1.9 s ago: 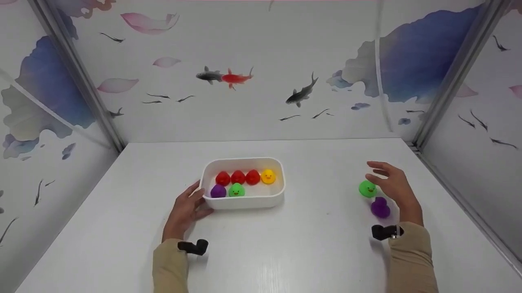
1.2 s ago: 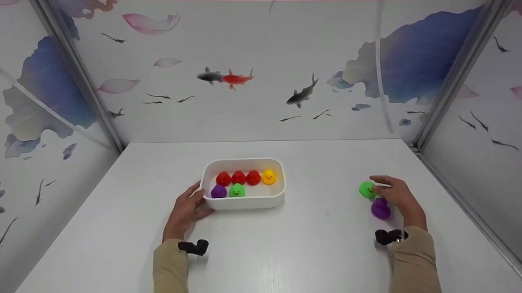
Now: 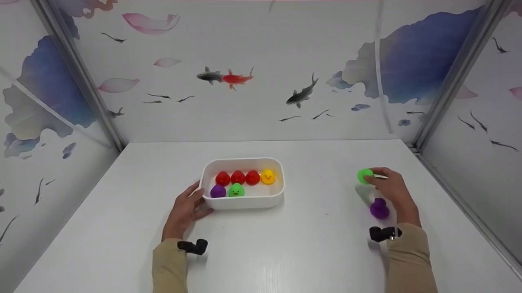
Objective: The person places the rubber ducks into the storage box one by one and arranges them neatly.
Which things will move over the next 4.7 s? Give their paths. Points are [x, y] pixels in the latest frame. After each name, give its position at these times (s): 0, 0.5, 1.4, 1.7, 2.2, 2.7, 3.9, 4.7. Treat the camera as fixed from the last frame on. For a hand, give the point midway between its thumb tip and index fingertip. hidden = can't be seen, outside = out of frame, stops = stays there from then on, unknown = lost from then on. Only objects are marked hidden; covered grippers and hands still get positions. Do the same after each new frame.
green rubber duck: [365, 177] [353, 169] [320, 168] [309, 167] [283, 170] [266, 173] [254, 188] [253, 189]
right hand: [369, 174] [355, 165] [323, 166] [311, 165] [286, 168] [267, 172] [257, 186] [256, 185]

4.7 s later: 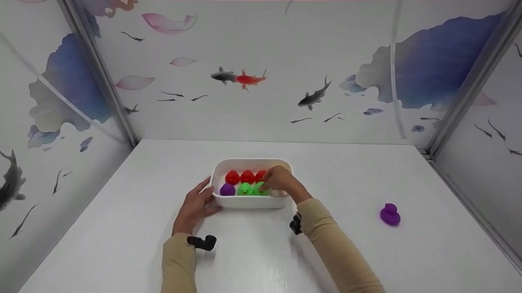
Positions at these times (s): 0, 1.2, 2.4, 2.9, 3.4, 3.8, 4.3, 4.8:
right hand: [265, 185] [348, 168] [398, 197] [393, 203] [390, 208] [390, 209] [389, 210] [383, 201]

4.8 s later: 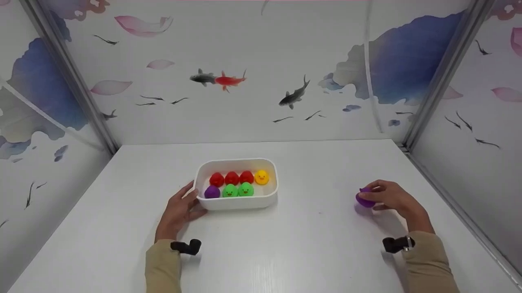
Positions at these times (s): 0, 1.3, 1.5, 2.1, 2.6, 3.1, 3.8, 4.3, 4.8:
purple rubber duck: [366, 198] [331, 192] [323, 191] [303, 191] [285, 179] [266, 178] [266, 183] [264, 184] [262, 188]
right hand: [363, 194] [331, 188] [326, 187] [307, 188] [288, 178] [269, 177] [271, 182] [269, 181] [266, 187]

